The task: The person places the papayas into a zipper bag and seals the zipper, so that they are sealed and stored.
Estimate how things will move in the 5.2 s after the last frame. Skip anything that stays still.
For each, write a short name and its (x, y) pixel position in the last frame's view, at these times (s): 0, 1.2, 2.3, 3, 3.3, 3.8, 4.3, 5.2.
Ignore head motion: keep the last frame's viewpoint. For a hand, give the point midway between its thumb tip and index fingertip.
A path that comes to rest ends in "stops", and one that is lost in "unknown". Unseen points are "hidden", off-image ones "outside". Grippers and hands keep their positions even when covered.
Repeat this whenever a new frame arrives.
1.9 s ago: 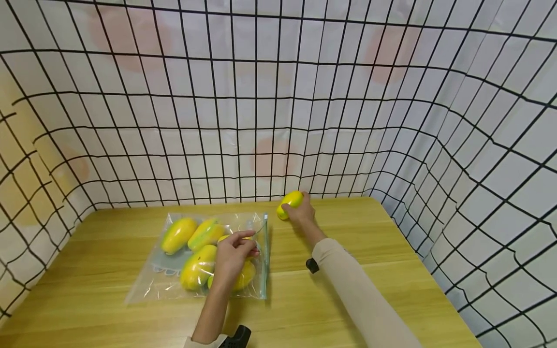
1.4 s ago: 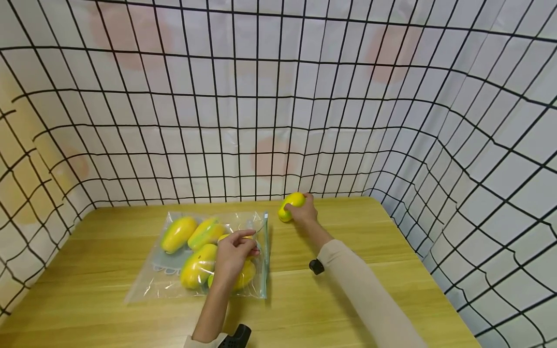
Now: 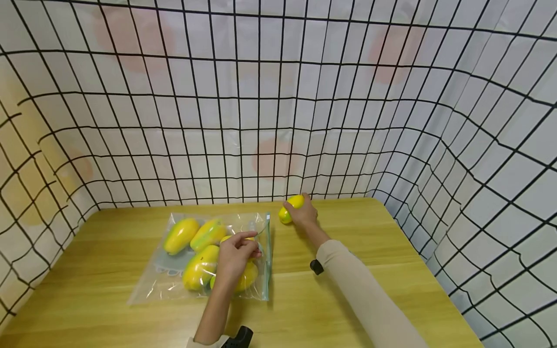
yellow-green papaya: (292, 209) (291, 215) (284, 251) (280, 258) (279, 261) (277, 263) (272, 265) (259, 274)
right hand: (298, 198) (295, 201) (285, 239) (281, 246) (282, 248) (283, 252) (280, 254) (275, 257)

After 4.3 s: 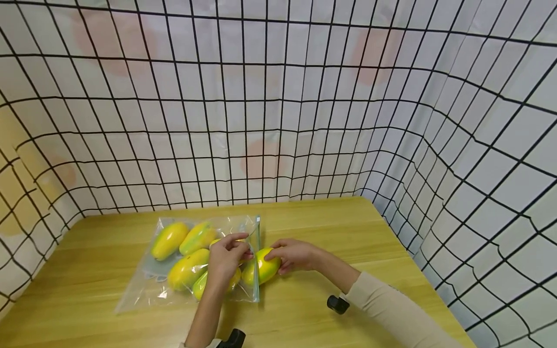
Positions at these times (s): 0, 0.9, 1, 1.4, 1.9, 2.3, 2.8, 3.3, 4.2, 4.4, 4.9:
yellow-green papaya: (262, 266) (248, 275) (247, 276) (244, 277) (236, 278) (234, 278) (233, 277) (228, 278) (230, 283) stops
right hand: (270, 255) (265, 258) (264, 258) (262, 261) (259, 263) (259, 260) (259, 259) (259, 259) (272, 238) (273, 236) (274, 232)

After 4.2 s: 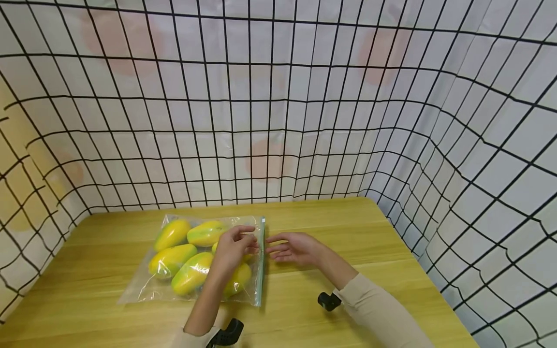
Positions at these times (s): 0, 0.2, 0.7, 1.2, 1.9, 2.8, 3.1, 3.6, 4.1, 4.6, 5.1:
left hand: (260, 231) (262, 218) (266, 203) (267, 208) (267, 213) (264, 216) (265, 215) (264, 214) (258, 211) (256, 208) (250, 203)
right hand: (276, 238) (277, 236) (278, 232) (270, 222) (267, 221) (265, 219) (267, 221) (266, 234) (264, 251) (265, 270) (269, 291)

